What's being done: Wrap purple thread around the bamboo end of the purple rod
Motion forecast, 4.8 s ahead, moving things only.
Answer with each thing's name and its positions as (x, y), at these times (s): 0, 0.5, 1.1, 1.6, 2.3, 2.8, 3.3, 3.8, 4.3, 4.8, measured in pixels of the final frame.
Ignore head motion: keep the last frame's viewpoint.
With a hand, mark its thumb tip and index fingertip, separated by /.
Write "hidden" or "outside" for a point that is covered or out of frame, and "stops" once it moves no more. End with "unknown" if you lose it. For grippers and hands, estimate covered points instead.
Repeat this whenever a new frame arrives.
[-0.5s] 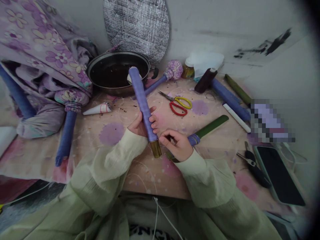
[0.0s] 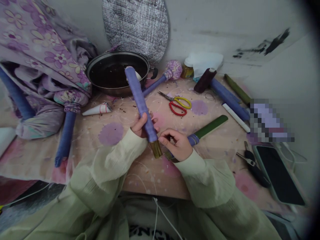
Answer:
purple-wrapped rod with bamboo end: (143, 111) (145, 106) (144, 104) (145, 104) (148, 109) (146, 110) (144, 113) (143, 114) (143, 119) (145, 120)
left hand: (148, 111)/(147, 111) (148, 109)/(151, 108) (149, 113)/(151, 108) (148, 114)/(153, 109) (146, 110)/(156, 108) (146, 111)/(155, 109) (145, 109)/(153, 109) (154, 118)/(152, 111) (152, 113)/(154, 110) (150, 119)/(151, 114)

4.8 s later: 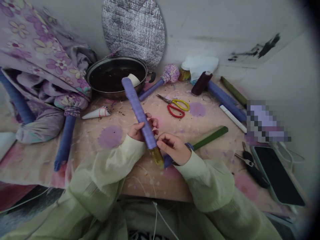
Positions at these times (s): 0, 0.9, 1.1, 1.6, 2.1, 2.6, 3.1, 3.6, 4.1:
purple-wrapped rod with bamboo end: (143, 123) (151, 117) (152, 119) (155, 118) (157, 121) (155, 117) (149, 116) (135, 109) (137, 110)
green bamboo strip wound with purple thread: (195, 146) (195, 146) (195, 146) (195, 146) (195, 146) (195, 146) (195, 146) (215, 203) (224, 209)
left hand: (148, 122)/(149, 117) (156, 123)/(151, 112) (156, 123)/(156, 116) (161, 137)/(157, 113) (164, 138)/(157, 113) (163, 136)/(158, 113) (149, 126)/(153, 113) (128, 120)/(143, 103) (134, 121)/(145, 108)
right hand: (157, 142)/(160, 145) (160, 137)/(163, 140) (162, 135)/(166, 139) (178, 127)/(175, 131) (273, 124)/(267, 122) (226, 115)/(219, 114) (178, 142)/(178, 140) (212, 95)/(202, 112) (200, 126)/(202, 119)

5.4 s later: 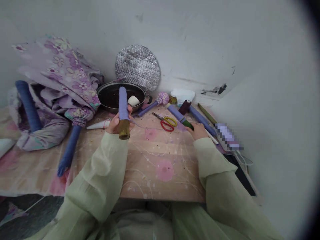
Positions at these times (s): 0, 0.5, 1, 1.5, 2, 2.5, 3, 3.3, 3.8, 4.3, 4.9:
purple-wrapped rod with bamboo end: (123, 111) (141, 119) (149, 123) (152, 127) (153, 127) (151, 123) (149, 121) (149, 118) (151, 123) (153, 127) (149, 128)
left hand: (119, 119)/(127, 105) (143, 130)/(143, 116) (158, 142)/(151, 119) (156, 141)/(155, 125) (157, 141)/(156, 126) (155, 137)/(152, 125) (155, 136)/(153, 127) (156, 136)/(154, 125) (155, 136)/(155, 128) (155, 135)/(157, 129) (150, 133)/(156, 128)
right hand: (186, 127)/(188, 125) (175, 127)/(174, 123) (161, 138)/(162, 141) (161, 141)/(162, 145) (163, 141)/(162, 146) (160, 143)/(161, 146) (162, 141)/(163, 145) (162, 141)/(162, 145) (162, 142)/(161, 146) (162, 141)/(163, 146) (159, 145)/(159, 149)

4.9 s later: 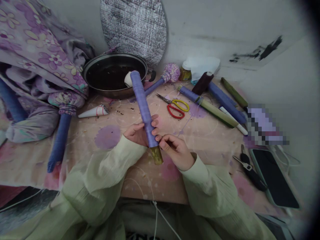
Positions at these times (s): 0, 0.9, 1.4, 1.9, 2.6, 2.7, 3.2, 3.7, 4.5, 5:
purple-wrapped rod with bamboo end: (146, 117) (149, 115) (149, 118) (147, 122) (150, 121) (150, 121) (147, 125) (149, 119) (143, 109) (144, 118)
left hand: (147, 126)/(157, 117) (150, 122)/(153, 115) (150, 122)/(155, 116) (154, 125)/(148, 121) (149, 120)/(154, 116) (148, 121)/(154, 116) (152, 121)/(148, 122) (147, 116)/(154, 115) (148, 118)/(147, 113) (143, 115)/(146, 112)

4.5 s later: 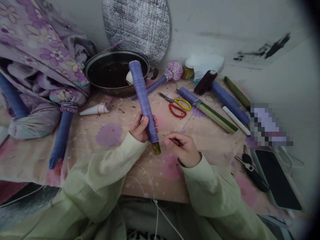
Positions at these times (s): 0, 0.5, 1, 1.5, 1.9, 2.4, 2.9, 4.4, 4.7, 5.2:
purple-wrapped rod with bamboo end: (146, 107) (146, 117) (145, 123) (144, 126) (145, 124) (152, 120) (155, 124) (158, 125) (152, 121) (153, 119)
left hand: (150, 116)/(149, 111) (145, 113)/(148, 110) (142, 115)/(151, 113) (146, 118)/(146, 119) (148, 122)/(152, 120) (161, 124)/(155, 123) (159, 125)/(159, 121) (159, 132)/(163, 118) (157, 133)/(159, 121) (161, 127)/(158, 120)
right hand: (164, 141)/(165, 144) (165, 138)/(165, 141) (158, 142)/(160, 146) (157, 145)/(160, 149) (158, 146)/(162, 149) (160, 142)/(164, 146) (164, 139)/(167, 144) (170, 135)/(172, 138) (165, 139)/(169, 133) (169, 138)/(168, 138)

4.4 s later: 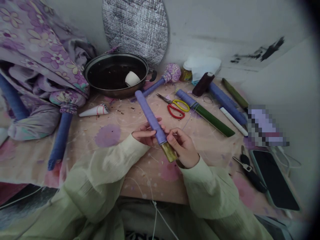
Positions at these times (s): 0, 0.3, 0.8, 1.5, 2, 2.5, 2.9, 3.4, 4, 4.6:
purple-wrapped rod with bamboo end: (155, 126) (150, 123) (151, 121) (149, 119) (151, 125) (135, 119) (130, 116) (138, 114) (141, 120) (141, 121)
left hand: (156, 133)/(160, 120) (154, 134)/(157, 122) (159, 129)/(156, 122) (158, 128)/(155, 115) (155, 127)/(156, 118) (153, 123)/(141, 118) (156, 125)/(144, 120) (161, 129)/(148, 121) (158, 129)/(150, 123) (153, 122)/(147, 121)
right hand: (168, 136)/(170, 139) (163, 140)/(167, 134) (166, 138)/(166, 139) (165, 139)/(166, 142) (164, 138)/(165, 143) (161, 144)/(154, 143) (163, 143)/(157, 144) (169, 137)/(164, 141) (168, 137)/(165, 140) (161, 140)/(157, 142)

